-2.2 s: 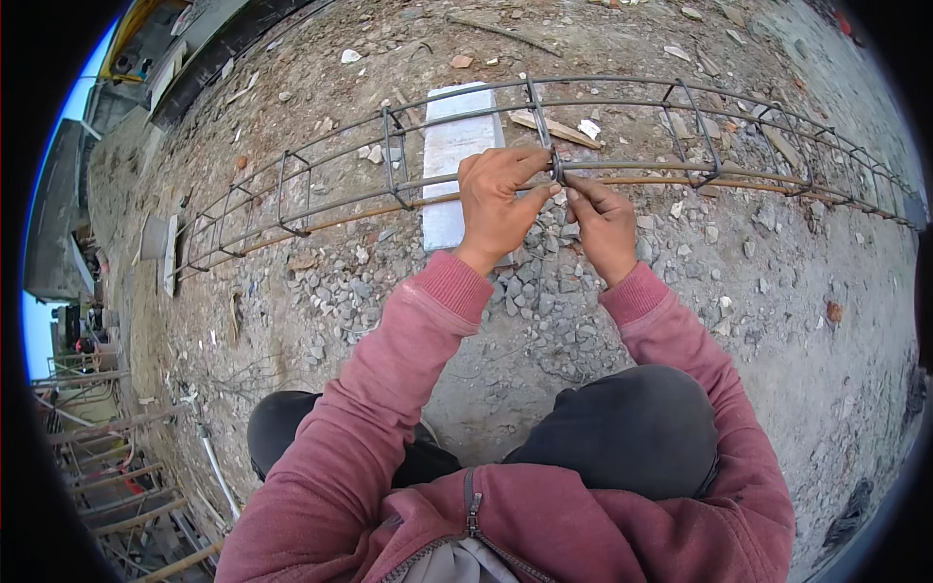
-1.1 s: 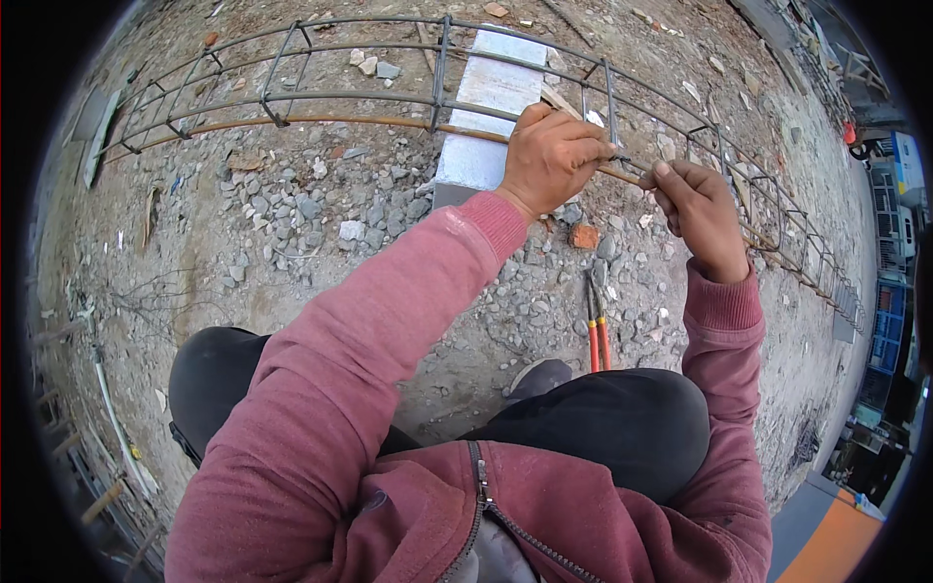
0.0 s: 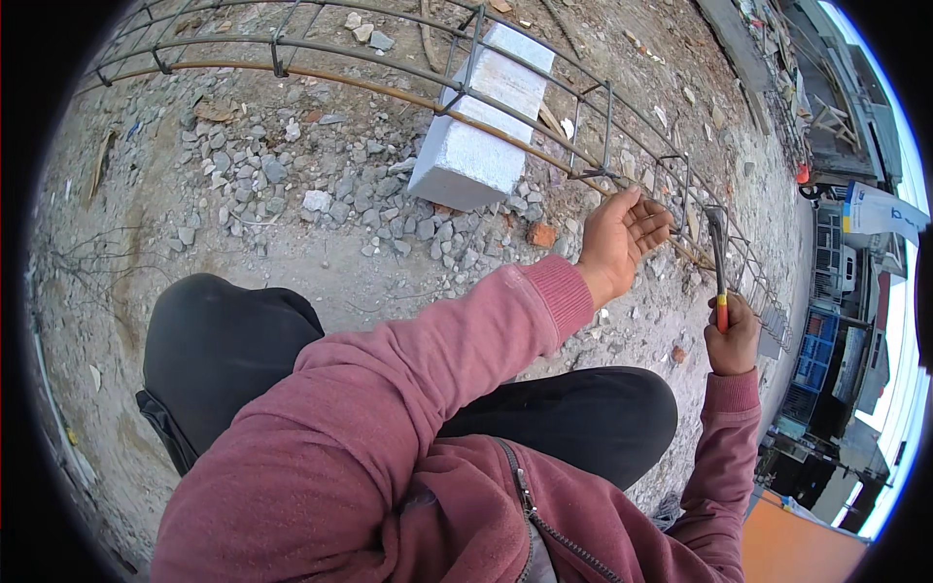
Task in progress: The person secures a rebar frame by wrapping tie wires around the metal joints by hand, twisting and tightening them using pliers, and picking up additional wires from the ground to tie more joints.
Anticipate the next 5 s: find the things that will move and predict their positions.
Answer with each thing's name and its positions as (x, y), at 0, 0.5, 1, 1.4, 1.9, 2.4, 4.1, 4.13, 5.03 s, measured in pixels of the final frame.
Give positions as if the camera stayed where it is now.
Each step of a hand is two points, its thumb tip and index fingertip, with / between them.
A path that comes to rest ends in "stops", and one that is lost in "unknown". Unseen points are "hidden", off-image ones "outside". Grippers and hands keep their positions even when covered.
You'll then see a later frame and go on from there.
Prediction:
pliers with red and yellow handles: (720, 284) (697, 197) (687, 192) (660, 249) (656, 255) (642, 257) (600, 274) (593, 279) (560, 329)
thin tie wire: (612, 178) (605, 177) (602, 176) (605, 176) (600, 171) (596, 169) (587, 170) stops
left hand: (633, 184)/(647, 200) (663, 189)/(673, 202) (662, 202)/(671, 217) (652, 197)/(666, 218) (639, 187)/(653, 215) (660, 195)/(657, 226) (619, 300)/(603, 284) (599, 305)/(582, 288) (174, 251)/(176, 244)
right hand: (716, 325)/(714, 308) (709, 244)/(724, 199) (707, 213)/(716, 188) (661, 288)/(661, 276) (664, 346)/(652, 324) (651, 345)/(629, 336) (598, 331)/(587, 315) (574, 333)/(566, 317) (588, 243)/(586, 213)

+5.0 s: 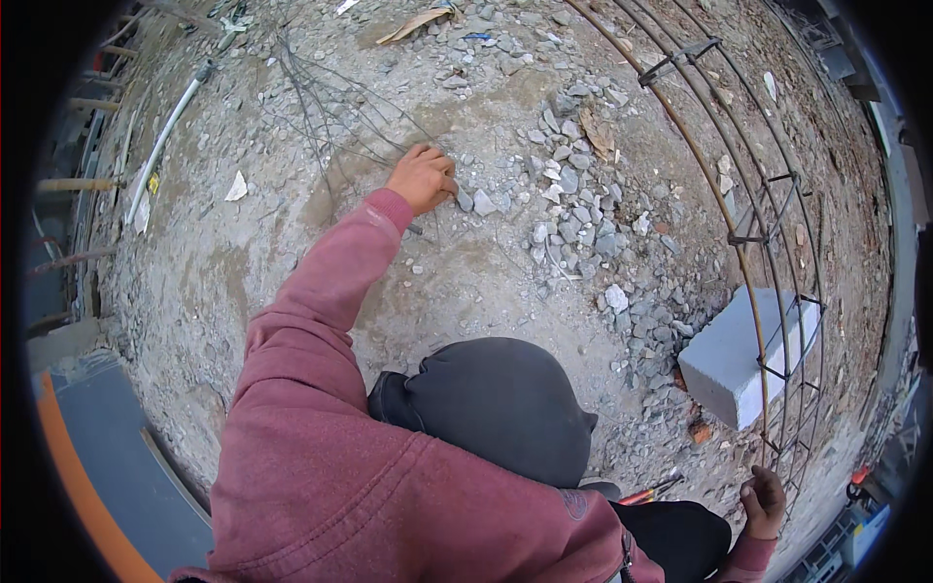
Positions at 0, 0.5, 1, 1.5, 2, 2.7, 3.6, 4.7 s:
long thin tie wire: (397, 143) (519, 266) (681, 491) (754, 480) (774, 488) (757, 461) (737, 483) (802, 387)
left hand: (450, 196)/(459, 193) (596, 346)/(598, 338) (672, 405)/(686, 409) (764, 465)/(772, 473) (813, 430)/(816, 428) (832, 374)/(823, 376) (810, 389)/(817, 377) (808, 384)/(817, 376)
right hand: (742, 488)/(752, 468) (676, 411)/(679, 402) (723, 573)/(735, 563) (737, 495)/(742, 481) (764, 495)/(766, 489) (783, 416)/(781, 411) (786, 396)/(785, 395) (785, 406)/(793, 391)

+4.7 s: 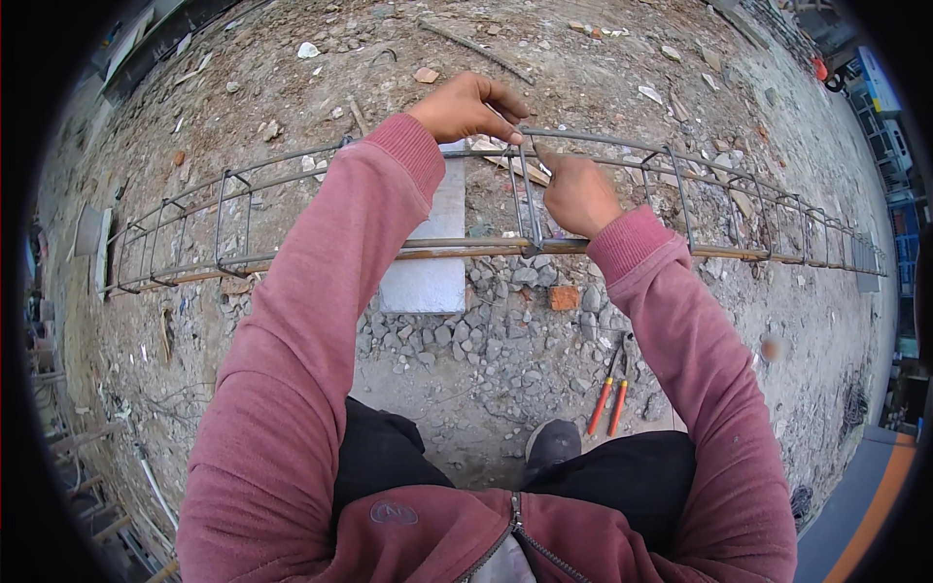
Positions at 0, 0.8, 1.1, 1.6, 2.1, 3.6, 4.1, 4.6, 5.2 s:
pliers with red and yellow handles: (615, 382) (615, 382) (615, 382) (615, 382) (615, 382) (615, 382) (619, 384) (690, 376) (622, 57)
long thin tie wire: (531, 146) (522, 147) (522, 141) (522, 140) (517, 137) (540, 110) (521, 105) (523, 83) (541, 96)
left hand: (515, 139)/(526, 113) (509, 144)/(517, 118) (509, 144)/(514, 122) (507, 144)/(502, 130) (496, 136)/(484, 129) (540, 132)/(530, 122) (537, 109)/(516, 114) (534, 90)/(527, 101) (542, 79)/(542, 86)
right hand: (548, 181)/(544, 157) (541, 185)/(530, 164) (545, 181)/(535, 158) (546, 185)/(541, 162) (550, 178)/(537, 149) (545, 101)/(550, 93) (602, 423)/(635, 387) (673, 430)/(675, 390) (703, 45)/(651, 15)

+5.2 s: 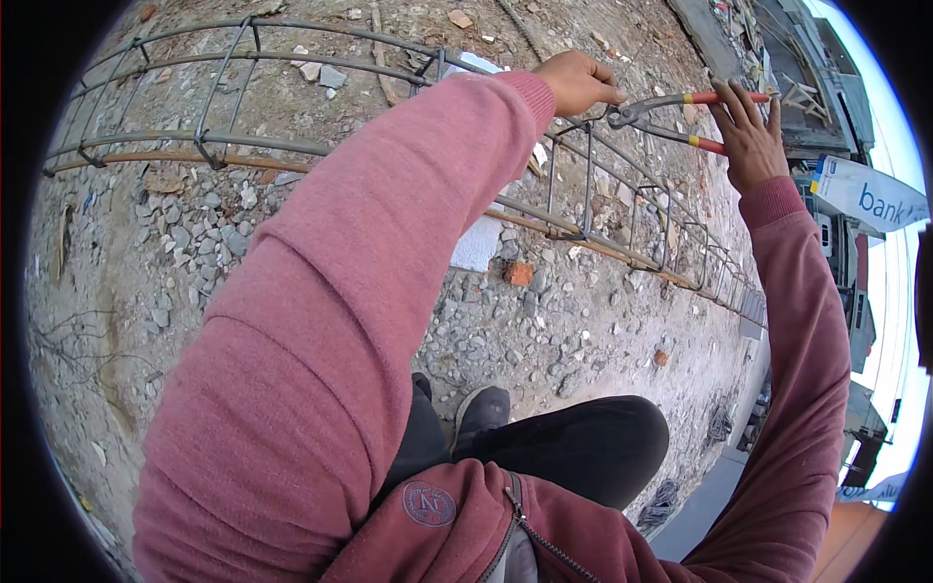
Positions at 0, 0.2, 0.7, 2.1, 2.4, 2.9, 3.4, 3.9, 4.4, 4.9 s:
pliers with red and yellow handles: (685, 118) (669, 100) (666, 96) (670, 138) (690, 130) (694, 141) (665, 162) (675, 143) (712, 120) (673, 139)
long thin tie wire: (609, 108) (599, 114) (596, 119) (603, 132) stops
left hand: (624, 99)/(612, 100) (624, 99)/(616, 100) (625, 102)/(620, 103) (688, 159)/(706, 130) (690, 147)/(695, 103) (703, 158)/(724, 92) (723, 190)/(750, 151) (723, 169)/(750, 125) (703, 135)/(702, 55) (728, 165)/(737, 99)
right hand: (741, 143)/(720, 103) (734, 110)/(690, 71) (733, 111)/(677, 69) (738, 199)/(729, 168) (733, 138)/(712, 96) (746, 144)/(728, 114) (734, 249)/(730, 209) (763, 191)/(752, 155) (742, 110)/(730, 88) (757, 228)/(754, 197)

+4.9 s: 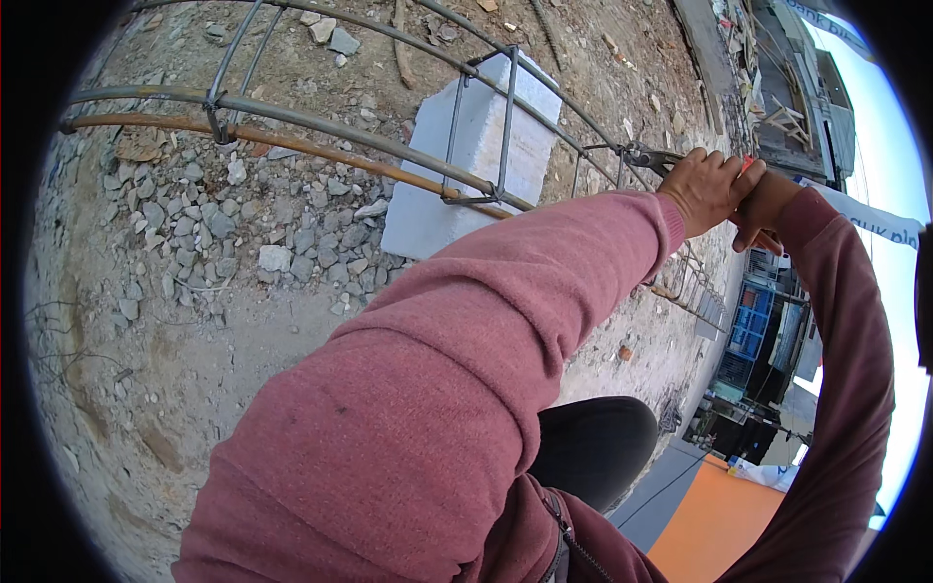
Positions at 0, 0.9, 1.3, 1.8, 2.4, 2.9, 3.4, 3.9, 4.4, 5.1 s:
pliers with red and yellow handles: (685, 169) (687, 156) (695, 175) (687, 174) (719, 301) (607, 316) (612, 327) stops
long thin tie wire: (624, 152) (622, 150) (622, 152) (613, 152) (665, 382) (607, 380) (620, 332) (626, 337) (652, 407) (638, 313)
left hand: (733, 205)/(757, 152) (723, 201)/(745, 125) (718, 194)/(751, 154) (718, 205)/(754, 152) (712, 278)/(707, 245) (631, 336)/(618, 345) (619, 340)/(610, 354) (615, 337)/(604, 351) (638, 337)/(649, 315) (645, 242)/(643, 215)
right hand: (748, 264)/(747, 234) (752, 177)/(747, 139) (748, 246)/(746, 204) (743, 233)/(739, 205) (715, 337)/(734, 338) (617, 349)/(622, 348) (626, 328)/(616, 317) (661, 314)/(659, 311) (721, 374)/(719, 367) (646, 305)/(635, 304)

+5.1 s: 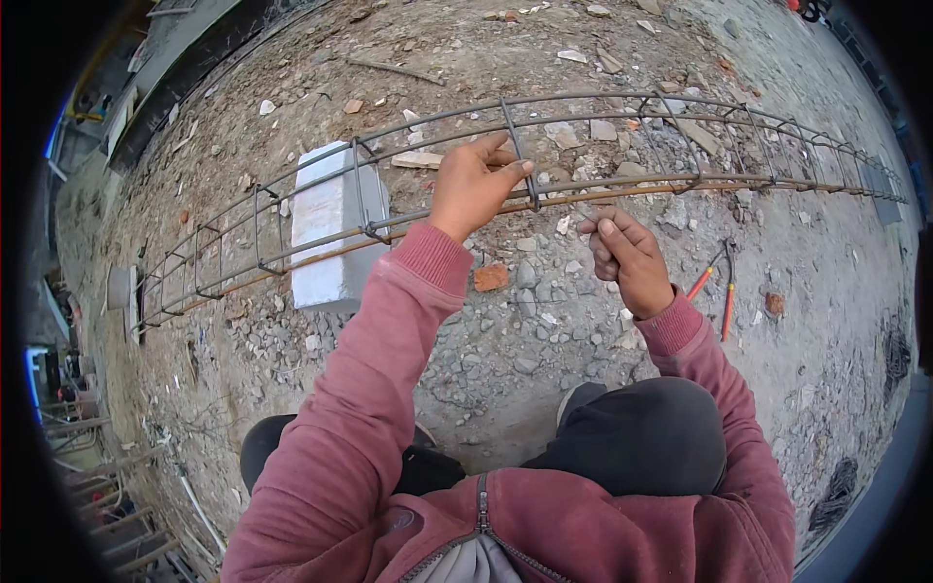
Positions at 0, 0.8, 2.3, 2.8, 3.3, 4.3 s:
long thin tie wire: (598, 240) (604, 309) (568, 280) (564, 274) (582, 291) (552, 207)
left hand: (517, 154)/(498, 131) (525, 180)/(523, 158) (529, 187)/(528, 171) (514, 212)/(516, 173) (519, 199)/(515, 198) (521, 180)/(526, 171)
right hand: (601, 223)/(581, 232) (603, 230)/(591, 230) (551, 193)/(542, 185) (552, 192)/(543, 182) (556, 200)/(550, 197) (564, 222)/(553, 205)

